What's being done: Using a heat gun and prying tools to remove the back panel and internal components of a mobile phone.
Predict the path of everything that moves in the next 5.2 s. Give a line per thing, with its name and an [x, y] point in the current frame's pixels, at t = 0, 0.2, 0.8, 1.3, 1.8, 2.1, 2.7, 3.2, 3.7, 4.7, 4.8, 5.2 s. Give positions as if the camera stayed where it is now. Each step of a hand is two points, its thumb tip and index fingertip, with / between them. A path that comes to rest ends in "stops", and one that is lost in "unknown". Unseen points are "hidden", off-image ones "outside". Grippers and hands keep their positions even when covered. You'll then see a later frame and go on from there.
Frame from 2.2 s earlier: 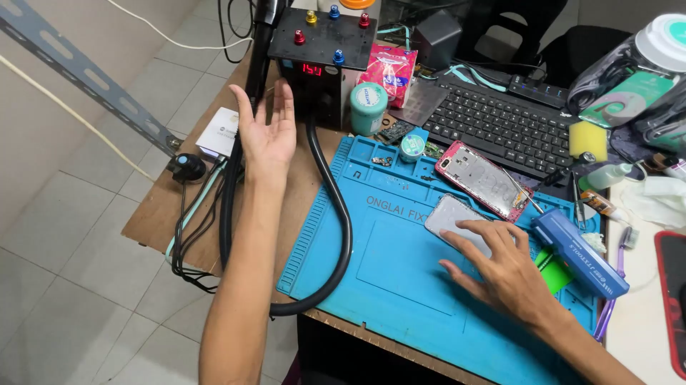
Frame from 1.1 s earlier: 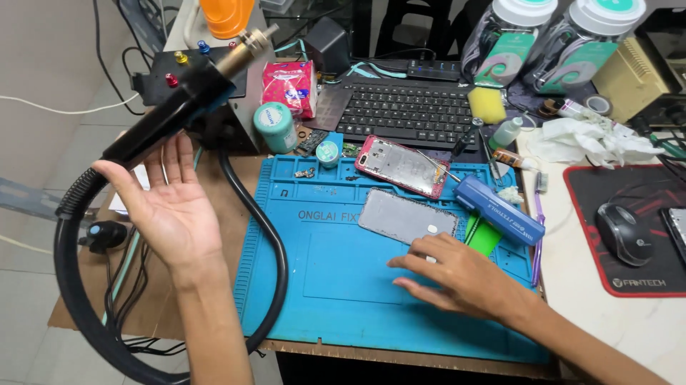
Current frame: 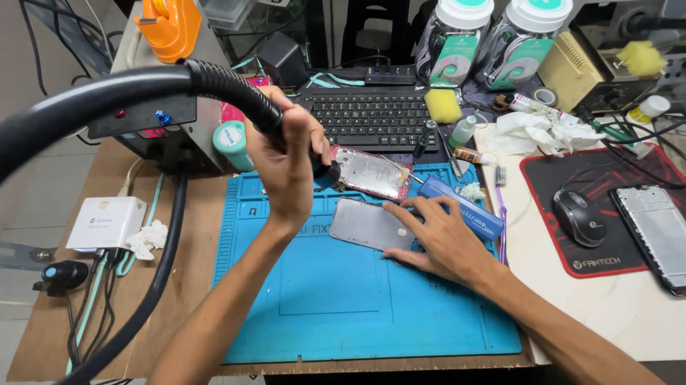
black hot air gun with hose: [292, 141] [297, 139] [284, 152] [290, 157] [289, 150] [289, 146] [290, 156] [288, 153] [289, 150] [294, 160] [293, 158] [292, 154]
left hand: [293, 112]/[292, 109] [339, 101]/[325, 137] [302, 100]/[304, 149] [307, 109]/[312, 154] [318, 103]/[320, 150] [318, 103]/[317, 151] [301, 108]/[308, 155] [309, 104]/[313, 152] [314, 107]/[318, 155] [318, 112]/[322, 161] stops
right hand: [387, 253]/[386, 206] [386, 252]/[383, 209] [397, 246]/[387, 207] stops

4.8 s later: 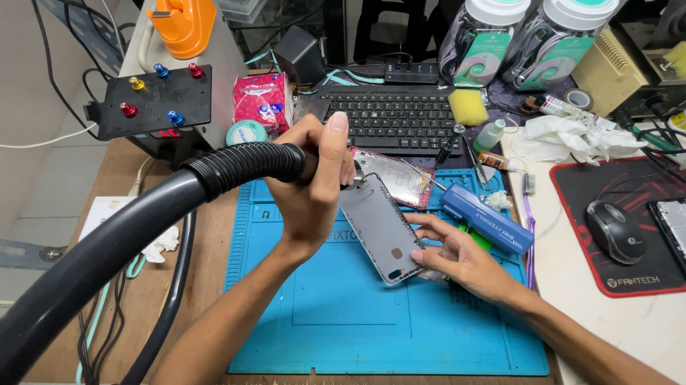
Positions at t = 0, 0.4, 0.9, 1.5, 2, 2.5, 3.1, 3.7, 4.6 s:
black hot air gun with hose: [312, 166] [311, 161] [318, 171] [313, 165] [305, 162] [309, 157] [296, 159] [303, 169] [304, 164]
left hand: [341, 116]/[341, 169] [344, 117]/[344, 168] [347, 122]/[344, 177] [343, 116]/[343, 169] [334, 112]/[337, 167] [338, 110]/[337, 164] [320, 105]/[324, 161] [327, 115]/[334, 168] [331, 112]/[332, 168]

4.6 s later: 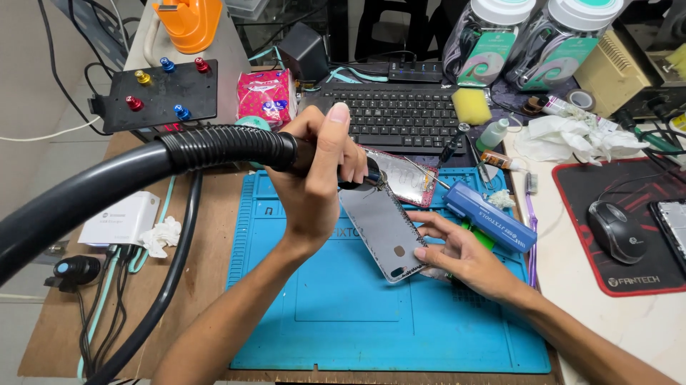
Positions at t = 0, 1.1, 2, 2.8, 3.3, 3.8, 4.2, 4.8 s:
black hot air gun with hose: [314, 158] [316, 159] [316, 148] [301, 148] [311, 148] [305, 152] [305, 151] [311, 152]
left hand: [343, 106]/[342, 162] [346, 108]/[345, 165] [352, 105]/[347, 158] [323, 97]/[326, 151] [343, 103]/[342, 156] [328, 99]/[333, 153] [329, 100]/[333, 154] [345, 104]/[346, 158]

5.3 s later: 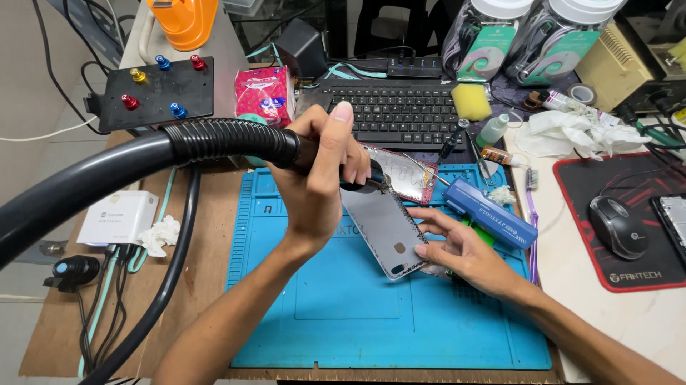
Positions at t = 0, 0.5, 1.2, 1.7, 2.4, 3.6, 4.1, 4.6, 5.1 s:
black hot air gun with hose: [315, 158] [311, 147] [301, 141] [305, 147] [302, 149] [310, 145] [312, 144] [308, 149] [283, 132]
gray phone back panel: [384, 225] [382, 224] [383, 224] [383, 225] [382, 224] [382, 224] [384, 224] [384, 223] [389, 244]
left hand: [346, 106]/[346, 161] [341, 99]/[340, 154] [329, 92]/[329, 149] [330, 96]/[332, 151] [330, 96]/[332, 151] [335, 96]/[336, 150] [344, 100]/[343, 153] [331, 99]/[335, 152] [197, 123]/[259, 102]

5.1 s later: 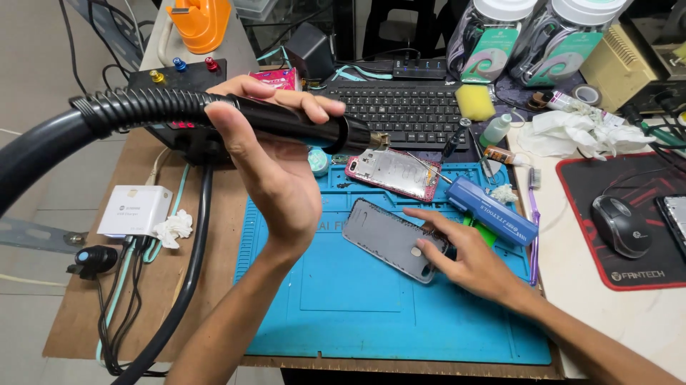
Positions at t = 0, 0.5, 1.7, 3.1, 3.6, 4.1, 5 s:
black hot air gun with hose: [289, 124] [248, 125] [8, 165] [124, 118] [128, 123] stops
gray phone back panel: [392, 240] [385, 235] [385, 235] [385, 235] [388, 239] [425, 187] [361, 136]
blue electric glue remover tool: [491, 212] [491, 212] [491, 212] [491, 212] [491, 212] [486, 208] [476, 201]
left hand: [214, 116]/[268, 99] [167, 157]/[188, 121] outside/[33, 209] [132, 171]/[170, 170] [299, 175]/[314, 183] [440, 173]/[438, 169] [377, 161]/[354, 136]
right hand: [418, 243]/[404, 209] [344, 289]/[319, 273] [260, 330]/[281, 291] [352, 266]/[346, 224] [396, 252]/[396, 203] [438, 201]/[441, 194] [459, 211]/[470, 179]

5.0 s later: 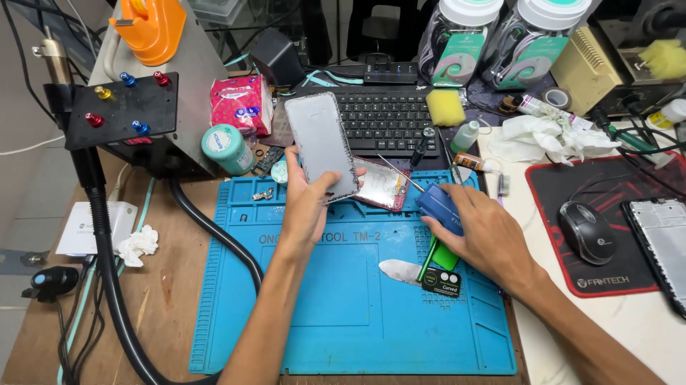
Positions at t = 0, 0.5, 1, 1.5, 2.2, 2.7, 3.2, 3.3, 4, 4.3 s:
gray phone back panel: [323, 148] [318, 163] [310, 148] stops
blue electric glue remover tool: [445, 210] [460, 203] [445, 216] [442, 218] stops
left hand: [340, 173]/[316, 147] [297, 143]/[299, 136] [317, 155]/[290, 137] [316, 155]/[290, 136] [314, 155]/[293, 138] stops
right hand: [427, 221]/[439, 187] [443, 211]/[456, 181] [426, 224]/[434, 192] [423, 232]/[428, 197] [421, 234]/[426, 198] stops

